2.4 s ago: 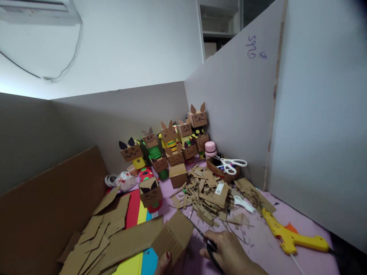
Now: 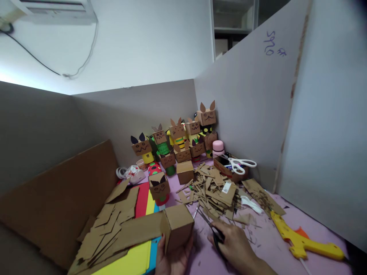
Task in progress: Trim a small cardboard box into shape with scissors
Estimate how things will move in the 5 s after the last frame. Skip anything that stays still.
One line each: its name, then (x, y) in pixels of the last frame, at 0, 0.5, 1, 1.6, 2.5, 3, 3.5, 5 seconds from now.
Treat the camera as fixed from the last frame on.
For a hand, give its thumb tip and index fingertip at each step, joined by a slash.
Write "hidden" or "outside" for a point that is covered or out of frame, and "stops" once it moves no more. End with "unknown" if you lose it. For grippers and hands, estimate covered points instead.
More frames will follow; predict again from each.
small cardboard box: (178, 227) (191, 231) (192, 231) (207, 239) (195, 244) (197, 233) (191, 234) (181, 231)
black-handled scissors: (213, 231) (214, 231) (223, 218) (223, 218) (221, 218) (222, 222) (215, 227) (206, 248)
left hand: (168, 235)/(173, 224) (182, 235)/(190, 228) (183, 235)/(185, 221) (214, 259)/(187, 222) (182, 252)/(179, 232) (183, 235)/(181, 219) unknown
right hand: (213, 235)/(209, 229) (204, 241)/(205, 228) (212, 216)/(214, 217) (212, 218)/(214, 217) (218, 234)/(209, 213) (219, 240)/(212, 208) (212, 239)/(204, 221) outside/(205, 254)

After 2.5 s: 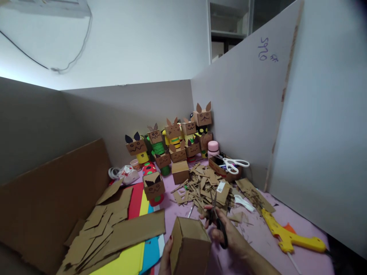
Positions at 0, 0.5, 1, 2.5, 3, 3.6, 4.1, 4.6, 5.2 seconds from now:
small cardboard box: (190, 245) (192, 234) (186, 235) (176, 232) (175, 232) (175, 232) (175, 232) (169, 232) (176, 232)
black-handled scissors: (216, 218) (217, 221) (210, 227) (200, 249) (201, 248) (200, 248) (202, 250) (201, 243) (201, 247)
left hand: (177, 253)/(174, 233) (178, 236)/(176, 220) unknown
right hand: (213, 233)/(204, 213) (214, 239)/(207, 209) (206, 239)/(199, 221) outside/(199, 255) (196, 271)/(201, 259) (197, 274)/(197, 251) (203, 266)/(200, 256) (210, 261)/(195, 241) (202, 273)/(197, 250)

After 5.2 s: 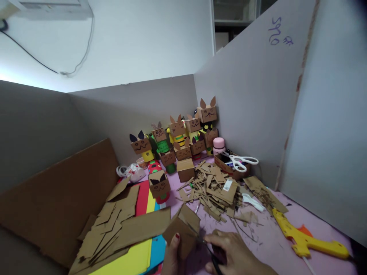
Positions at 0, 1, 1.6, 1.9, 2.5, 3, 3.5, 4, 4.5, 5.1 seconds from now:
small cardboard box: (182, 230) (185, 232) (186, 232) (186, 232) (188, 233) (188, 233) (192, 233) (192, 234) stops
left hand: (179, 230)/(179, 220) (181, 233)/(186, 221) (182, 235)/(181, 219) (182, 235)/(183, 220) (183, 237)/(185, 219) (183, 236)/(189, 224) (187, 239)/(190, 221) (187, 238)/(193, 223) (187, 239)/(194, 227) (189, 241)/(193, 224)
right hand: (208, 272)/(203, 249) (208, 269)/(209, 253) (211, 269)/(209, 250) (206, 270)/(210, 253) (209, 269)/(210, 251) (209, 269)/(209, 253) (210, 268)/(211, 242) (209, 271)/(212, 250) (210, 267)/(213, 251) (208, 267)/(216, 251)

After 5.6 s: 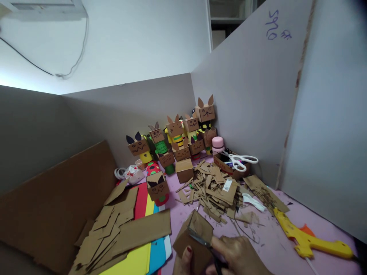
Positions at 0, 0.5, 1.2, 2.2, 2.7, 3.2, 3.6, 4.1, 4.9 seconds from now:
small cardboard box: (194, 239) (189, 234) (155, 238) (190, 238) (193, 238) (193, 238) (190, 249) (189, 255) (191, 238)
black-handled scissors: (211, 247) (223, 230) (202, 259) (212, 254) (214, 250) (218, 253) (214, 254) (211, 261) (212, 253)
left hand: (188, 244)/(192, 229) (182, 237)/(189, 225) (148, 250)/(163, 223) (188, 265)/(178, 214) (187, 245)/(182, 214) (183, 242)/(181, 220) (185, 252)/(184, 221) (185, 250)/(184, 224) (169, 235)/(179, 214)
right hand: (211, 272)/(216, 257) (208, 239)/(212, 230) (203, 272)/(201, 266) (207, 263)/(204, 243) (208, 261)/(207, 238) (198, 264)/(209, 225) outside/(203, 233) outside/(200, 233) (197, 258)/(207, 227)

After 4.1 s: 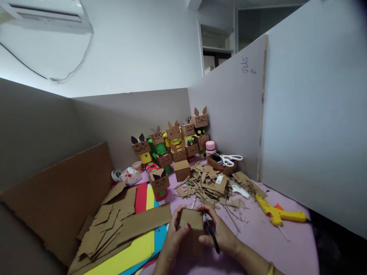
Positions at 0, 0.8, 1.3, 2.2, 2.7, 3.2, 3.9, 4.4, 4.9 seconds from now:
small cardboard box: (191, 227) (192, 217) (194, 215) (192, 218) (200, 222) (192, 232) stops
black-handled scissors: (209, 228) (209, 225) (204, 229) (213, 206) (215, 222) (213, 218) (216, 234) (218, 237) (219, 237)
left hand: (188, 222)/(185, 207) (173, 214)/(180, 202) unknown
right hand: (200, 243)/(199, 211) (198, 229)/(205, 206) (201, 229)/(204, 210) (208, 214)/(206, 201) (215, 236)/(205, 211) (212, 225)/(206, 212) (224, 242)/(211, 231) (227, 246)/(214, 238) (227, 247)/(216, 239)

